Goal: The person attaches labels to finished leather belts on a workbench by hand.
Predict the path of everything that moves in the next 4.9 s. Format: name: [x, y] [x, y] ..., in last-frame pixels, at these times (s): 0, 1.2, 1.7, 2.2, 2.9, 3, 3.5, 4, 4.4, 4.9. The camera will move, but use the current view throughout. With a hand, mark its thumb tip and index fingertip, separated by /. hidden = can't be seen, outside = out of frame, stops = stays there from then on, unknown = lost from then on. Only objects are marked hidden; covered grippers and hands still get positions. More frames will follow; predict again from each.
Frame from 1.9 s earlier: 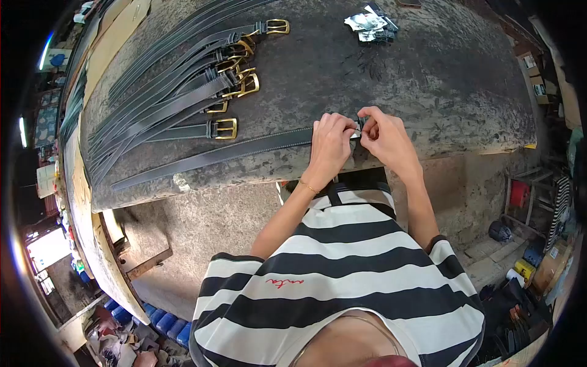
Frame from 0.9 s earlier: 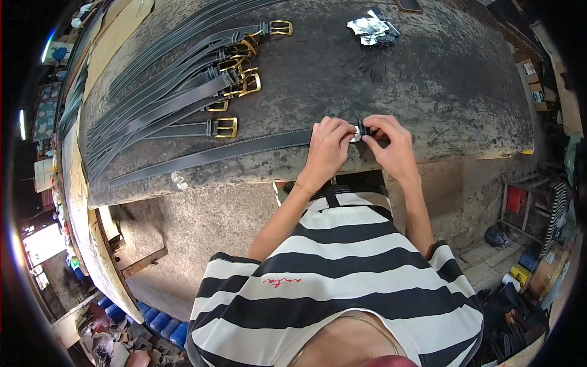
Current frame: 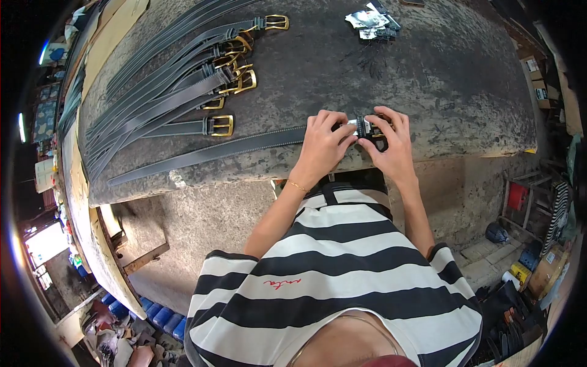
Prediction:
left hand: [350, 139]/[351, 127] [341, 139]/[341, 131] [344, 141]/[342, 131] [343, 140]/[342, 130] [344, 139]/[346, 119] [344, 138]/[346, 118] [347, 139]/[345, 122] [346, 139]/[344, 123] [346, 140]/[344, 119] [332, 142]/[323, 119]
right hand: [363, 142]/[367, 119] [355, 136]/[352, 119] [361, 138]/[361, 113] [372, 135]/[369, 118] [373, 134]/[366, 116] [374, 134]/[367, 115] [374, 137]/[367, 117] [375, 137]/[367, 114] [382, 143]/[379, 113] [384, 140]/[369, 126]

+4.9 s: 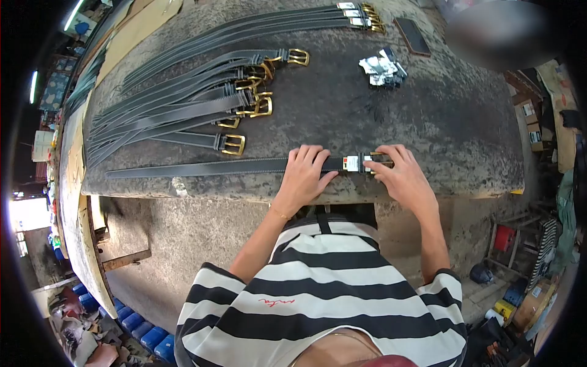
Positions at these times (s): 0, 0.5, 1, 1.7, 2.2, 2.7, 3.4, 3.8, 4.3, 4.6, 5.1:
black leather belt with gold buckle: [257, 166] [264, 150] [188, 49] [269, 29] [259, 28] [251, 29] [264, 28] [253, 29] stops
white and navy label: [352, 163] [400, 126] [363, 25] [358, 12] stops
left hand: [333, 175]/[328, 153] [159, 176]/[156, 165] [84, 124]/[77, 112] [142, 78]/[141, 66] [216, 33]/[215, 29] [224, 36]/[226, 29] [259, 15]/[253, 19] [313, 4]/[307, 5] [351, 8]/[347, 7] [350, 8]/[346, 7] outside
right hand: [380, 178]/[368, 164] [432, 142]/[420, 127] [390, 35]/[381, 26] [379, 18]/[370, 11] [386, 19]/[380, 2] [422, 88]/[422, 75] [424, 87]/[428, 80] [423, 87]/[426, 80] [422, 85]/[426, 79] [421, 84]/[426, 79] [426, 79]/[427, 79]

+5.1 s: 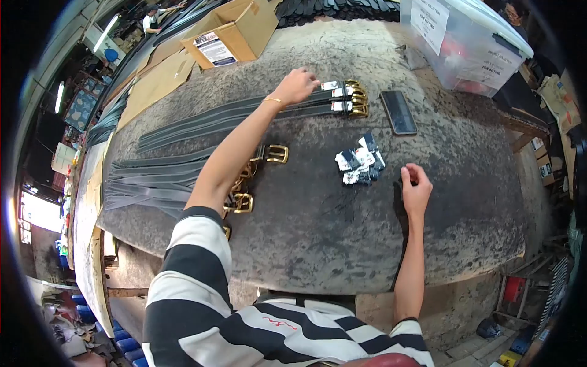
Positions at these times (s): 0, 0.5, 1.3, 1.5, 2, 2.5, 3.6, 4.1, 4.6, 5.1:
black leather belt with gold buckle: [165, 185] [165, 185] [165, 185] [165, 185] [165, 185] [165, 185] [165, 185] [165, 185] [165, 185] [172, 196]
left hand: [319, 84]/[313, 81] [332, 179]/[328, 165] [332, 181]/[329, 176] stops
right hand: [404, 168]/[407, 166] [400, 166]/[403, 158] [393, 158]/[388, 152] [397, 159]/[392, 152] [391, 164]/[388, 159] [397, 155]/[403, 152] [402, 153]/[406, 149] [403, 152]/[406, 147] [407, 148]/[407, 141] [406, 147]/[407, 140]

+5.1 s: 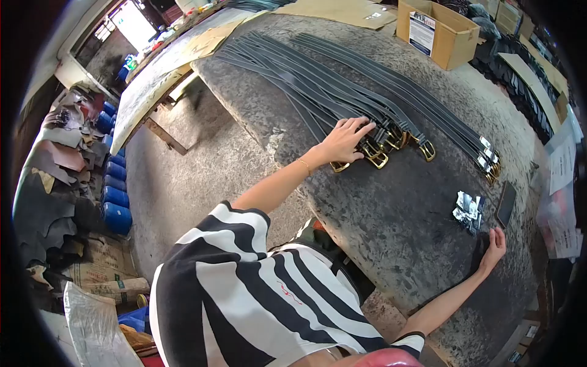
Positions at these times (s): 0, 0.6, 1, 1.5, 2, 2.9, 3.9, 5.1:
black leather belt with gold buckle: [307, 96] [304, 121] [315, 158] [324, 172] [315, 166] stops
left hand: [362, 157]/[374, 126] [353, 207]/[361, 200] [397, 245]/[407, 236] [289, 126]/[286, 112] [275, 120]/[269, 106] [267, 108]/[255, 101] [267, 107]/[256, 100] [403, 293]/[430, 268]
right hand: [492, 231]/[496, 227] [493, 231]/[497, 227] [493, 232]/[496, 228] [492, 231]/[495, 227] [492, 230]/[495, 225] [493, 232]/[496, 230] [481, 283]/[484, 282] [449, 296]/[454, 297]

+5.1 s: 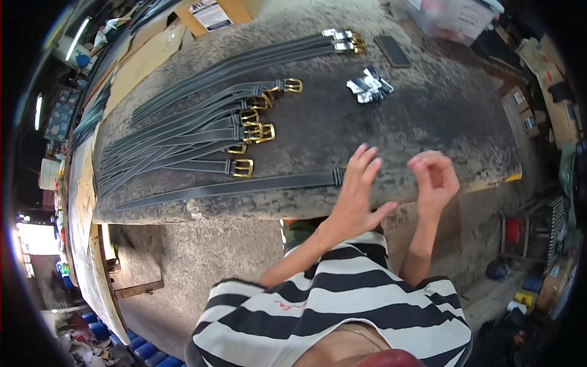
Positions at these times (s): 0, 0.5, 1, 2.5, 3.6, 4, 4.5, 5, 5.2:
black leather belt with gold buckle: [243, 186] [243, 186] [242, 189] [238, 191] [235, 190] stops
white and navy label: hidden [334, 222] hidden hidden [312, 185] [314, 185] [318, 180] [320, 176] [329, 174]
left hand: [389, 194]/[381, 157] [341, 199]/[342, 203] [288, 180]/[289, 180] [307, 184]/[306, 180] [320, 189]/[321, 181] [320, 190]/[322, 182] [323, 187]/[323, 175] [321, 185]/[323, 174] [330, 184]/[331, 173]
right hand: [422, 155]/[427, 152] [390, 180]/[395, 177] [328, 181]/[325, 176] [353, 181]/[353, 174] [353, 191]/[354, 186] [353, 193]/[354, 186] [359, 180]/[357, 175] [355, 175]/[356, 167] [356, 175]/[357, 161]

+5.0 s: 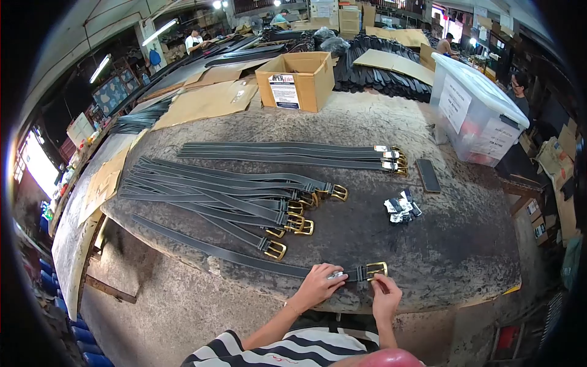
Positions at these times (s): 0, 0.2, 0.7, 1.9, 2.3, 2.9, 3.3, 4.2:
white and navy label: [336, 275] [344, 276] [350, 278] stops
right hand: [373, 283]/[375, 276] [373, 283]/[377, 272] [382, 291]/[384, 283] [357, 284]/[360, 279] [358, 285]/[360, 281] [357, 284]/[358, 279] [357, 283]/[357, 281] [355, 284]/[360, 274]

